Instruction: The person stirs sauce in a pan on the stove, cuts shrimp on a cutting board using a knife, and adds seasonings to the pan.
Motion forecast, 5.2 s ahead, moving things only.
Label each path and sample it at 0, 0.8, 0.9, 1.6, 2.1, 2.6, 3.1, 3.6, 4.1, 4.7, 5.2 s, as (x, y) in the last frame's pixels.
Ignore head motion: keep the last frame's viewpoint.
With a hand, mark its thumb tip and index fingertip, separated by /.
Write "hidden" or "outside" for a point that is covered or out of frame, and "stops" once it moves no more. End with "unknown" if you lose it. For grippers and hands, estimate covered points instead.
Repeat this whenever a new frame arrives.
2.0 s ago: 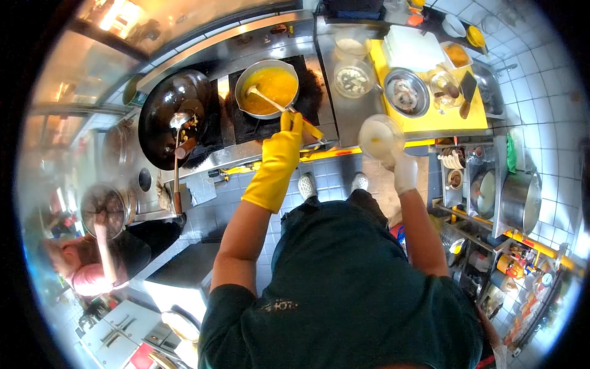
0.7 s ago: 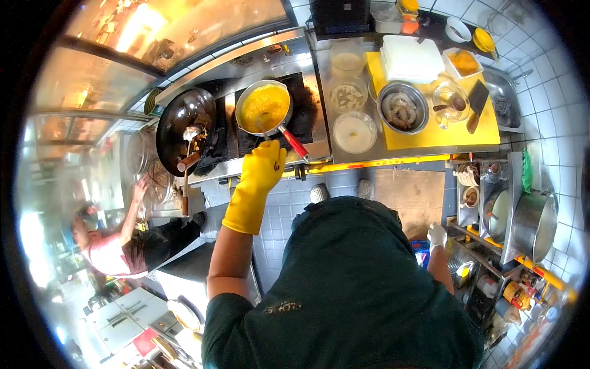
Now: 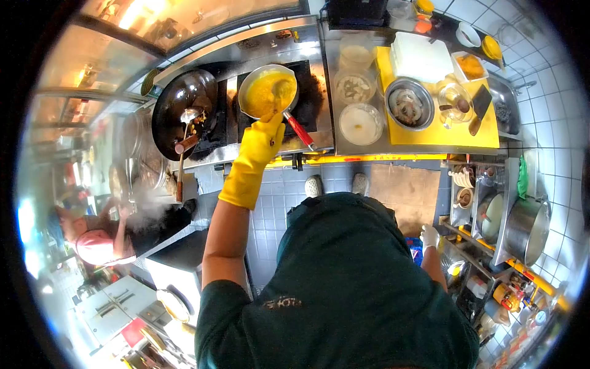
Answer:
metal ladle with yellow handle: (277, 103) (270, 107) (262, 110) (260, 110) (259, 110) (261, 114) (260, 119) (247, 124) (260, 127) (251, 123) (233, 119)
left hand: (285, 126)/(279, 128) (281, 129)/(278, 127) (281, 135)/(280, 132) (280, 134)/(276, 133) (277, 135)/(274, 134) (282, 137)/(277, 135) (281, 138)/(276, 140) (264, 156)/(262, 143) (272, 172)/(271, 159) (268, 165)/(266, 152) (227, 150)/(228, 142)

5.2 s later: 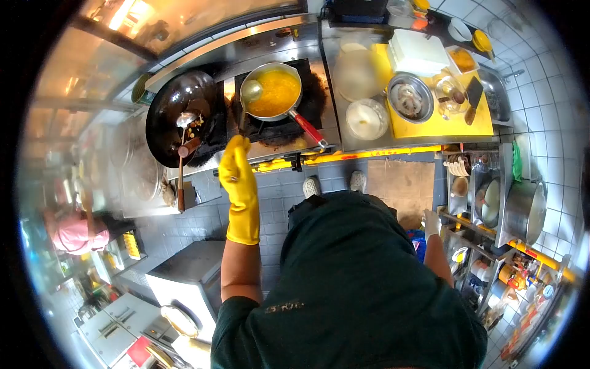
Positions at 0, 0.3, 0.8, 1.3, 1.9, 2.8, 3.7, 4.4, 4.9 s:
metal ladle with yellow handle: (244, 116) (256, 116) (361, 135) (361, 137) (361, 131) (360, 130) (357, 129) (266, 111) (269, 107)
left hand: (240, 149)/(240, 141) (233, 156)/(236, 146) (344, 178)/(353, 168) (346, 172)/(354, 162) (341, 160)/(344, 150) (334, 151)/(338, 144) (330, 147)/(334, 142) (254, 140)/(254, 130) (278, 140)/(281, 129)
right hand: (425, 209)/(422, 213) (417, 220)/(414, 224) (416, 220)/(415, 222) (417, 224)/(414, 229) (419, 219)/(415, 225) (419, 217)/(415, 223) (418, 217)/(414, 223) (391, 168)/(394, 163) (373, 141)/(376, 142)

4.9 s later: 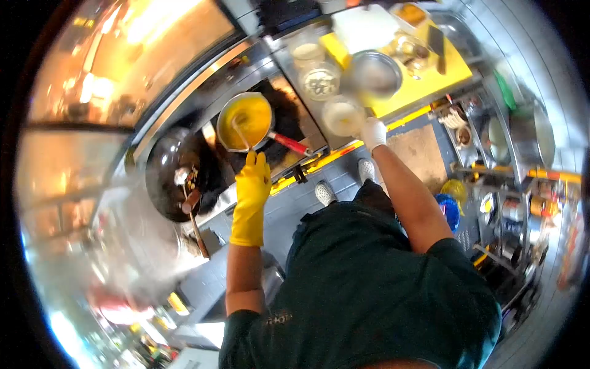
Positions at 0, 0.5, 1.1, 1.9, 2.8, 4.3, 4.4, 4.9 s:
metal ladle with yellow handle: (244, 140) (254, 143) (253, 134) (264, 132) (260, 126) (262, 134) stops
clear plastic tub of white liquid: (343, 116) (427, 160) (425, 110) hidden hidden hidden hidden hidden
left hand: (264, 167)/(263, 156) (281, 158)/(276, 149) (282, 130)/(273, 127) (294, 136)/(289, 128) (281, 137)/(279, 132) (332, 124)/(320, 104) (351, 120)/(339, 111) (368, 86)/(367, 87)
right hand: (357, 130)/(360, 129) (423, 177)/(425, 178) (420, 115)/(419, 117) (439, 147)/(440, 149) (443, 174)/(442, 168) (442, 138)/(441, 138) (442, 124)/(441, 123) (454, 100)/(451, 98)

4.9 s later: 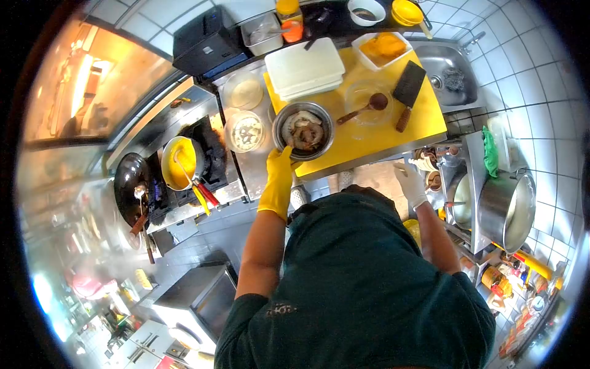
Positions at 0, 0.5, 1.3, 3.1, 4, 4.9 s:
steel bowl of shrimp: (303, 131) (299, 140) (362, 115) (485, 158) stops
green cloth: (490, 152) (490, 152) (490, 145) (478, 241) (483, 245) (483, 245)
left hand: (288, 146)/(290, 144) (284, 158)/(282, 154) (329, 133)/(325, 123) (440, 153)/(437, 144) (251, 204)/(235, 192) (191, 204)/(186, 199)
right hand: (397, 170)/(397, 165) (411, 169)/(410, 167) (484, 154)/(498, 155) (487, 243)/(487, 244) (414, 187)/(409, 188) (390, 202)/(388, 202)

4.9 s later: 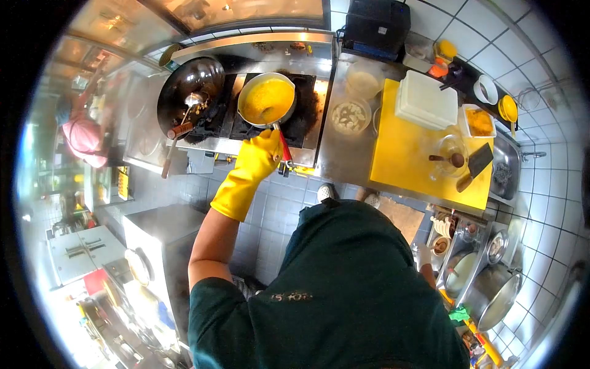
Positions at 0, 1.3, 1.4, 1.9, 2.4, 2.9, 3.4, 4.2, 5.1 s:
metal ladle with yellow handle: (268, 125) (256, 124) (257, 121) (227, 109) (248, 125) (263, 132) (303, 105) (532, 260) (522, 249)
left hand: (279, 144)/(277, 136) (233, 135)/(238, 130) (231, 136)/(236, 130) (227, 145)/(226, 133) (263, 171)/(264, 158) (266, 176)/(271, 164) (253, 143)/(254, 131) (525, 262)/(527, 261) (527, 240)/(525, 239)
right hand: (415, 243)/(414, 242) (419, 242)/(417, 242) (421, 240)/(419, 240) (419, 241)/(417, 241) (409, 249)/(412, 245) (405, 259)/(409, 257) (416, 262)/(420, 259) (386, 310)/(382, 310) (389, 313)/(384, 310)

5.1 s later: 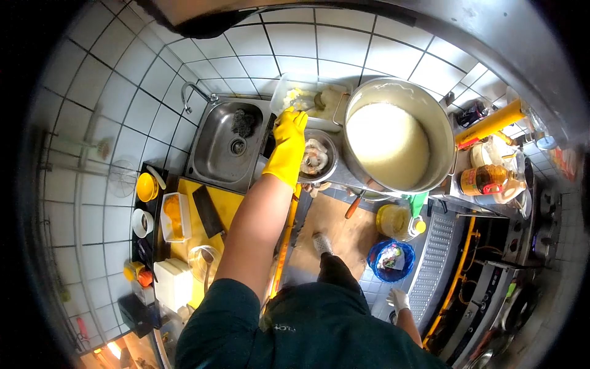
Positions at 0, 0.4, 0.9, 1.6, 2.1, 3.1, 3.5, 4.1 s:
metal ladle with yellow handle: (306, 109) (304, 101) (302, 97) (313, 112) (277, 109) outside stops
left hand: (288, 109)/(292, 107) (270, 119)/(278, 113) (267, 113)/(276, 107) (281, 121)/(288, 117) (238, 141)/(247, 130) outside outside outside
right hand: (392, 289)/(389, 291) (394, 286)/(391, 288) (393, 282)/(392, 283) (396, 289)/(395, 290) (397, 281)/(395, 283) (311, 267)/(311, 266) (308, 285)/(308, 286) (300, 278)/(301, 276)

